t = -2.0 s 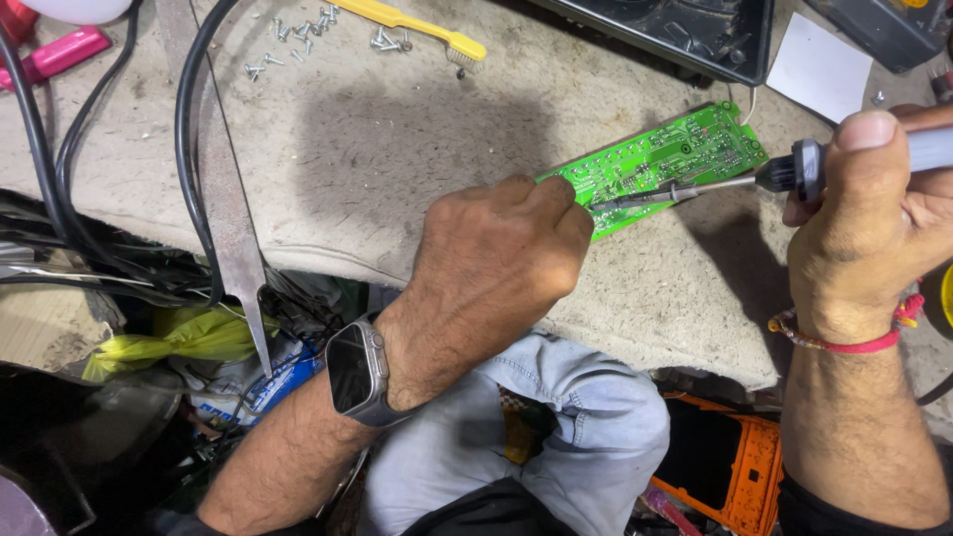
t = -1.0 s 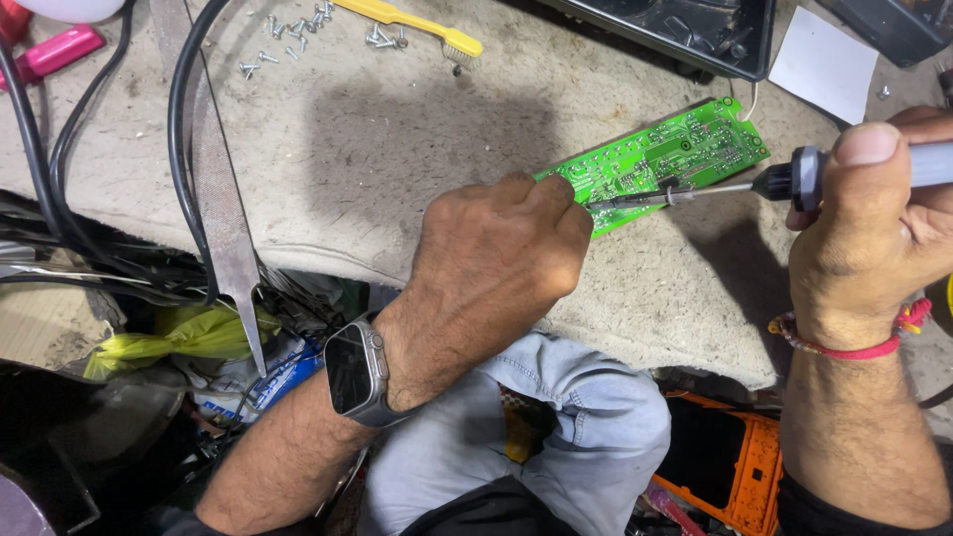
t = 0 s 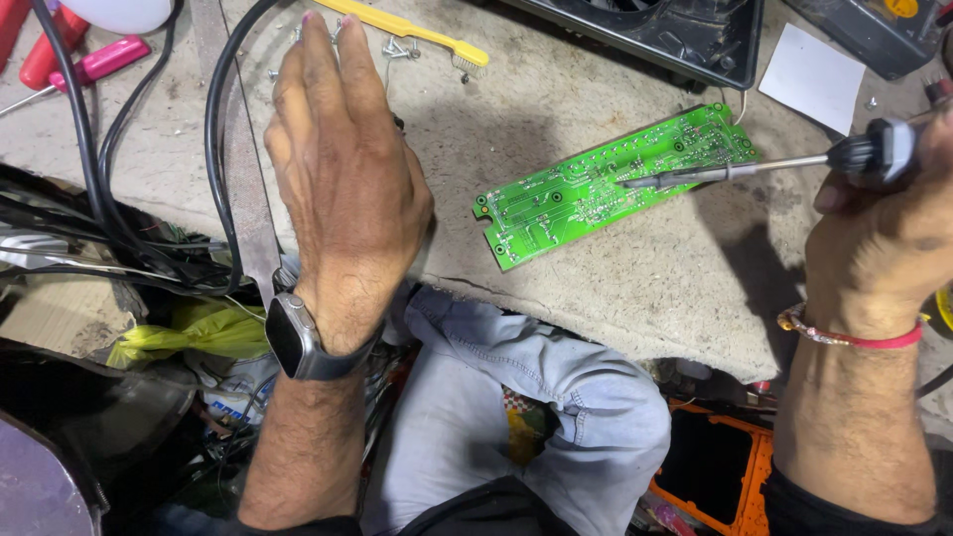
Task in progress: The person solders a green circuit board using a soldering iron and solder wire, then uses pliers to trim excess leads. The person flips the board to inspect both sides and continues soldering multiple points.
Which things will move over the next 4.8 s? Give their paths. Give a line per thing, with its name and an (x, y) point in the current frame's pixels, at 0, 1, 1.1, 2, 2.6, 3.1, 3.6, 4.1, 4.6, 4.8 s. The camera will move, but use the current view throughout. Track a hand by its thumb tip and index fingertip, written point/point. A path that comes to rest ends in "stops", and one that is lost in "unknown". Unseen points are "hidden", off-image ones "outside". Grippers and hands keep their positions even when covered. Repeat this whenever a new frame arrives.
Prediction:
green and yellow circuit board: (615, 186) (631, 199) (630, 200) (633, 203) (630, 202) (649, 197) (648, 193) (656, 193) stops
soldering iron with gray handle: (871, 155) (812, 218) (807, 216) (811, 214) (806, 219) (938, 236) (904, 234) (892, 218) (913, 213) (925, 214)
left hand: (374, 145)/(342, 32) (546, 264)/(551, 162) (547, 264)/(551, 163) (553, 269)/(555, 168) (549, 271)/(549, 170) (571, 183)/(554, 171) (560, 176)/(555, 164) (581, 177)/(590, 173) (569, 186)/(555, 182) (588, 192)/(562, 169)
right hand: (944, 151)/(882, 147) (888, 204)/(865, 229) (883, 202)/(861, 228) (885, 196)/(863, 229) (886, 200)/(862, 232) outside/(893, 270) (925, 297)/(873, 286) (910, 291)/(865, 285) (924, 275)/(885, 274) (941, 276)/(893, 277)

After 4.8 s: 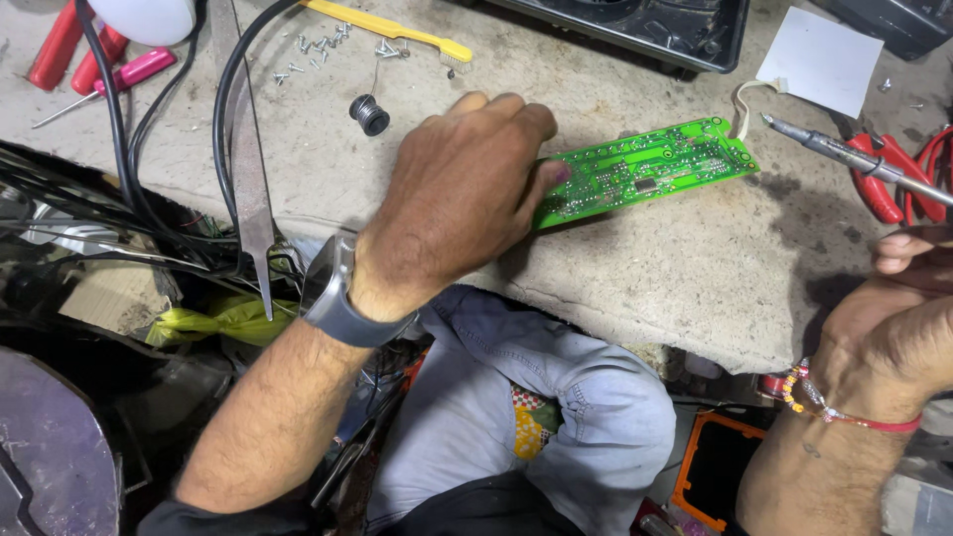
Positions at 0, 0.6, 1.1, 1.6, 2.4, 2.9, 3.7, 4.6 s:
green and yellow circuit board: (625, 171) (613, 176) (571, 191) (580, 183) (594, 184) (593, 179) (589, 183) (605, 176)
soldering iron with gray handle: (938, 195) outside outside outside outside outside stops
left hand: (560, 175)/(535, 153) (532, 246)/(519, 147) (487, 242)/(478, 178) (476, 224)/(488, 167) (465, 194)/(494, 118) (478, 182)/(501, 117) (479, 195)/(497, 129) (489, 196)/(502, 146)

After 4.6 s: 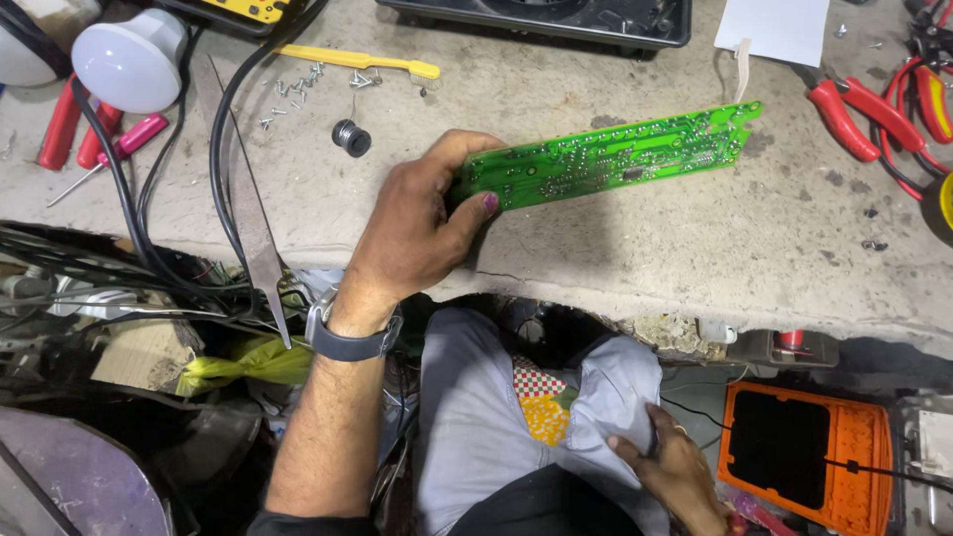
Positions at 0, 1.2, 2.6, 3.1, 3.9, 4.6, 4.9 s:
green and yellow circuit board: (603, 159) (596, 216) (602, 224) (606, 237) (615, 221) stops
left hand: (494, 198)/(499, 148) (509, 272)/(490, 166) (542, 322)/(539, 224) (533, 327)/(535, 233) (546, 302)/(524, 176) (540, 277)/(528, 183) (533, 280)/(528, 176)
right hand: (609, 439)/(654, 410) (717, 234)/(753, 195) (662, 265)/(716, 200) (682, 278)/(745, 242) (668, 293)/(756, 189) (668, 283)/(744, 196) (668, 310)/(724, 242)

